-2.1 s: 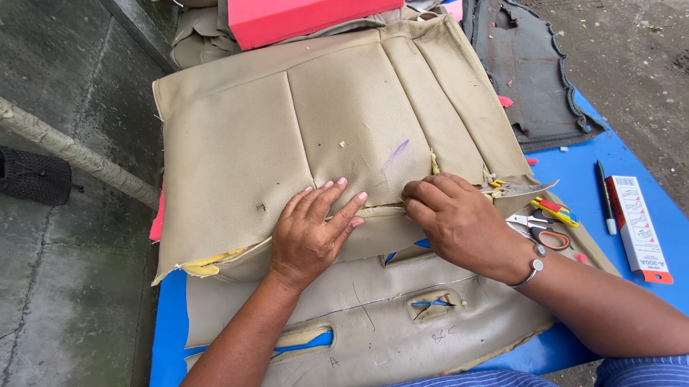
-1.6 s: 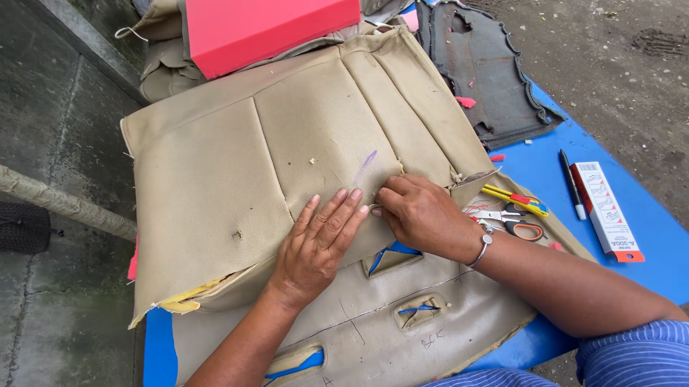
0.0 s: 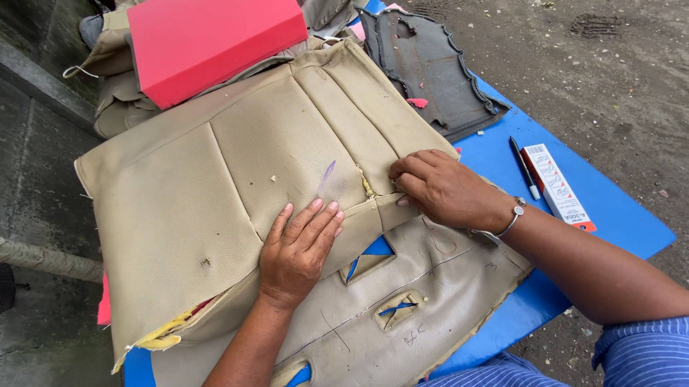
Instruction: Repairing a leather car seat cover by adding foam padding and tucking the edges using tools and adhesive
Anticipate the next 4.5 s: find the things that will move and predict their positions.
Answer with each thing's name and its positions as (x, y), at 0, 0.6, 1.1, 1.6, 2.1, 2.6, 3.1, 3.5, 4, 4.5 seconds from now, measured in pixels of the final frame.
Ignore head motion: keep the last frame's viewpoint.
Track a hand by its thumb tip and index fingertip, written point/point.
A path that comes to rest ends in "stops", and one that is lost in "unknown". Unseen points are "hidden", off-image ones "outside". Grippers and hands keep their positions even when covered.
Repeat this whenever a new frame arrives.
beige leather seat cover: (264, 172) (264, 172) (264, 172) (264, 172) (264, 172) (264, 172) (264, 172) (264, 172) (253, 162) (229, 157)
red foam block: hidden hidden (203, 305) (203, 305) (203, 305) (203, 305) (203, 305) (203, 305) (203, 305) (209, 256)
left hand: (337, 230)/(343, 214) (333, 227)/(335, 214) (308, 237)/(289, 208) (301, 238)/(284, 203) (290, 236)/(276, 208) (248, 200)/(255, 211) (254, 206)/(255, 218) (254, 277)/(236, 231) (169, 249)/(166, 239) (73, 262)/(78, 252)
right hand: (392, 202)/(403, 188) (324, 222)/(313, 185) (302, 215)/(292, 176) (302, 212)/(293, 180) (272, 212)/(263, 180) (274, 226)/(253, 211) (275, 230)/(253, 208) (287, 252)/(257, 205) (235, 304)/(216, 292) (210, 289)/(169, 274)

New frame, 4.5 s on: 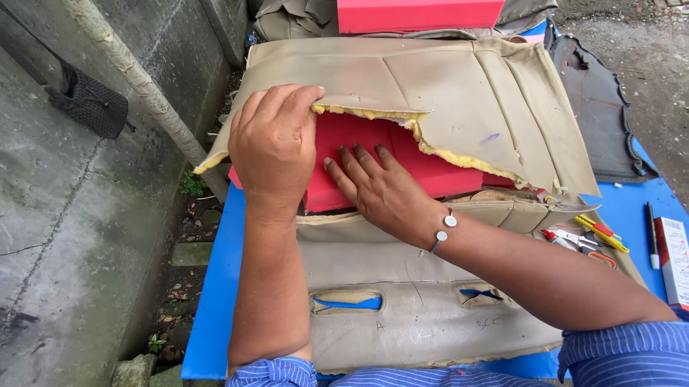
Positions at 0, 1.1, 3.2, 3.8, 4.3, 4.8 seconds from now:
red foam block: (377, 161) hidden (636, 110) stops
red foam block: hidden (453, 174) outside hidden hidden hidden
red foam block: hidden (447, 165) (447, 165) (447, 165) (402, 155) (396, 163)
left hand: (308, 107)/(322, 100) (283, 113)/(295, 92) (319, 120)/(337, 100) (321, 111)/(339, 96) (327, 104)/(337, 97) (326, 104)/(337, 94)

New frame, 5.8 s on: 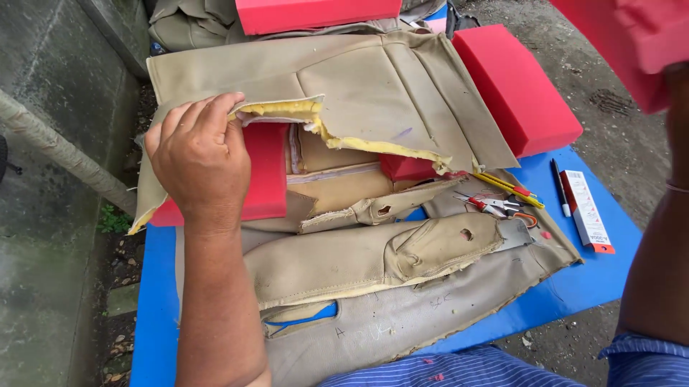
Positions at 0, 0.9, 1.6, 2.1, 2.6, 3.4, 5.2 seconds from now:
beige leather seat cover: (334, 91) (326, 76) (333, 89) (311, 54) (337, 86) (339, 78) (339, 122)
red foam block: (630, 43) (586, 69) stops
red foam block: (256, 177) (256, 177) (188, 206) (310, 206) (621, 20) (571, 21) (571, 21)
red foam block: (409, 167) (409, 167) (409, 167) (409, 167) (409, 167) (396, 156) outside
left hand: (220, 122)/(239, 98) (256, 118)/(280, 98) (278, 92)/(288, 86) (251, 22)/(247, 0) (256, 96)/(243, 78) (262, 93)/(253, 81) (274, 136)/(268, 128)
right hand: (606, 75)/(623, 37) (391, 102)/(397, 110) (270, 227)/(258, 192) (410, 210)/(369, 192) (647, 67)/(684, 14) (424, 155)/(413, 138) outside

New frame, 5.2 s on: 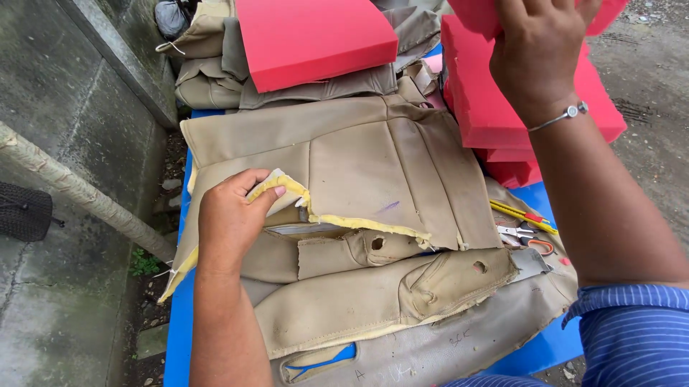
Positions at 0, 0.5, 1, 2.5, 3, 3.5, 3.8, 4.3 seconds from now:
beige leather seat cover: (339, 172) (341, 177) (339, 173) (335, 142) (335, 150) (346, 196) (350, 207) (346, 201)
red foam block: (517, 97) (517, 97) (455, 69) (381, 126) stops
red foam block: (538, 13) (558, 64) (557, 41) (398, 106) stops
red foam block: hidden hidden hidden (383, 190) (366, 233) (672, 43) (462, 85) (479, 115)
long beige leather side panel: (382, 296) (382, 296) (382, 296) (382, 296) (382, 296) (382, 296) (382, 296) (366, 313)
left hand: (281, 190)/(275, 183) (283, 191)/(277, 180) (283, 191)/(277, 180) (282, 145)/(274, 137) (260, 157)/(253, 151) (315, 208)/(308, 200) (309, 270)/(311, 256) (295, 222)/(291, 218)
right hand: (512, 40)/(495, 19) (512, 129)/(509, 78) (496, 85)/(480, 69) (443, 200)/(414, 192) (452, 247)/(427, 225) (687, 27)/outside (477, 110)/(462, 90) (416, 312)/(400, 306)

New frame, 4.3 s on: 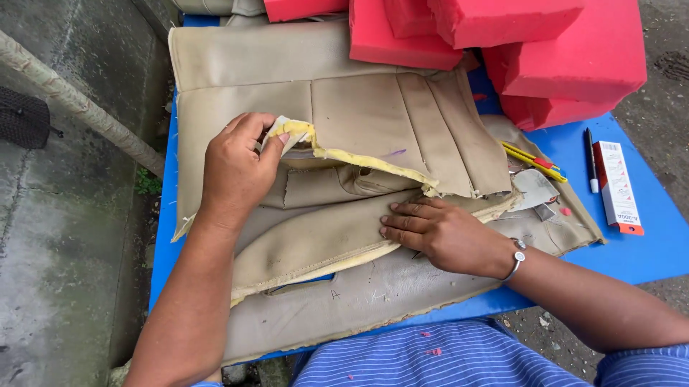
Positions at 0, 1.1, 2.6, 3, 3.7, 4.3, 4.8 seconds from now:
beige leather seat cover: (339, 118) (338, 130) (346, 124) (343, 126) (343, 122) (350, 119) (356, 118)
long beige leather side panel: (350, 236) (399, 243) stops
left hand: (283, 136)/(278, 131) (322, 207)/(322, 196) (418, 176)/(430, 170) (440, 212)/(444, 159) (440, 203)/(444, 177) (430, 155)/(431, 155) (447, 184)/(451, 152)
right hand: (401, 240)/(386, 233) (388, 250)/(372, 210) (482, 186)/(467, 166) (477, 162)/(459, 158) (483, 160)/(475, 160) (478, 137)/(469, 145) (470, 122)/(459, 129)

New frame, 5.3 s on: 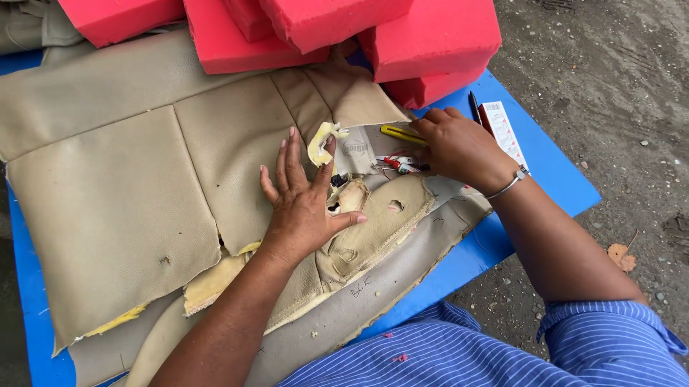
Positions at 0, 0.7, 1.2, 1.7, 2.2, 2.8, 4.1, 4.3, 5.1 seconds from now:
beige leather seat cover: (210, 159) (209, 164) (206, 162) (200, 163) (201, 165) (200, 167) (204, 156) (204, 158) (198, 149)
yellow utility knife: (407, 135) (381, 183) (415, 123) (384, 159) (379, 188) (356, 189) (362, 182) (356, 166) (286, 111)
left hand: (367, 227)/(333, 147) (361, 213)/(320, 139) (361, 214)/(323, 141) (359, 221)/(320, 140) (364, 224)/(340, 190) (328, 184)/(323, 181) (306, 185)/(312, 158) (295, 177)/(299, 157) (308, 191)/(302, 191)
right hand: (423, 154)/(414, 131) (406, 188)/(395, 178) (436, 147)/(430, 136) (404, 169)/(393, 151) (404, 203)/(384, 184) (374, 213)/(361, 180) (382, 196)/(365, 175) (380, 177)/(368, 165) (300, 124)/(295, 117)

